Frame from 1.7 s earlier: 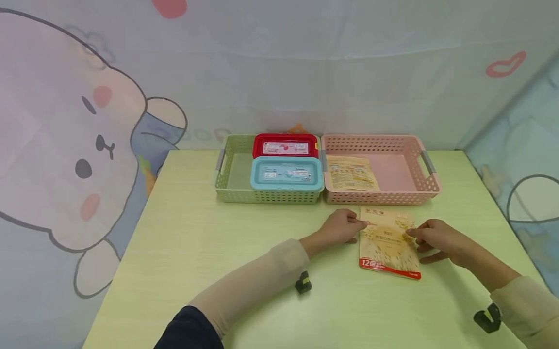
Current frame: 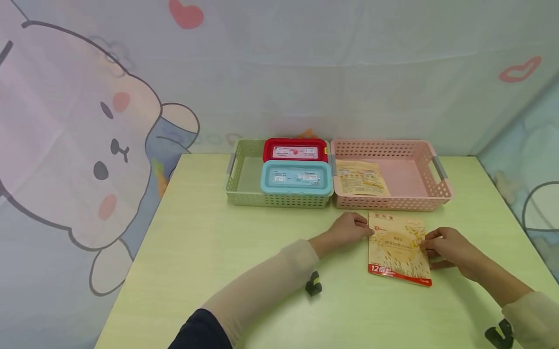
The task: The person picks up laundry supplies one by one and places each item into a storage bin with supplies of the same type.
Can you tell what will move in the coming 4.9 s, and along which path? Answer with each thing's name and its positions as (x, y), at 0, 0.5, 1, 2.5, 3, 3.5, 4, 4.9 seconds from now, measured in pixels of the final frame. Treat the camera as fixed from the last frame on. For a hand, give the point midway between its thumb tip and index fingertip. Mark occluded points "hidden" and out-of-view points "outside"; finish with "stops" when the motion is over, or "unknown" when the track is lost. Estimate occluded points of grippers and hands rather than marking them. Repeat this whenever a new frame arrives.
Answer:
yellow laundry pouch with red bottom stripe: (398, 248) (400, 247) (399, 242) (403, 233) (400, 221) (398, 206) (398, 197) (392, 174)
left hand: (362, 225) (366, 232) (368, 227) (368, 224) (364, 214) (362, 199) (361, 189) (355, 167)
right hand: (412, 237) (414, 239) (413, 236) (417, 221) (416, 210) (417, 197) (418, 188) (415, 169)

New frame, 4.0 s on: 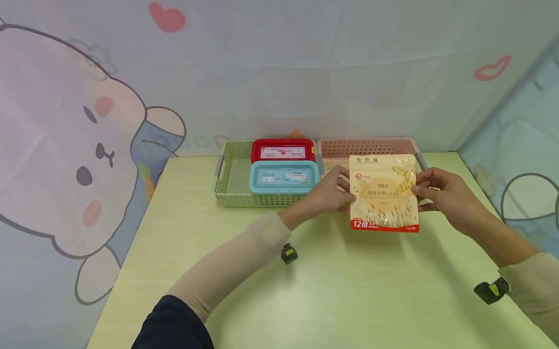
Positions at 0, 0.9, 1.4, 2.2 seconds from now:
yellow laundry pouch with red bottom stripe: (383, 193) (377, 171) (368, 154) (351, 138)
left hand: (348, 187) (341, 165) (332, 151) (317, 137)
right hand: (402, 184) (399, 166) (390, 149) (371, 134)

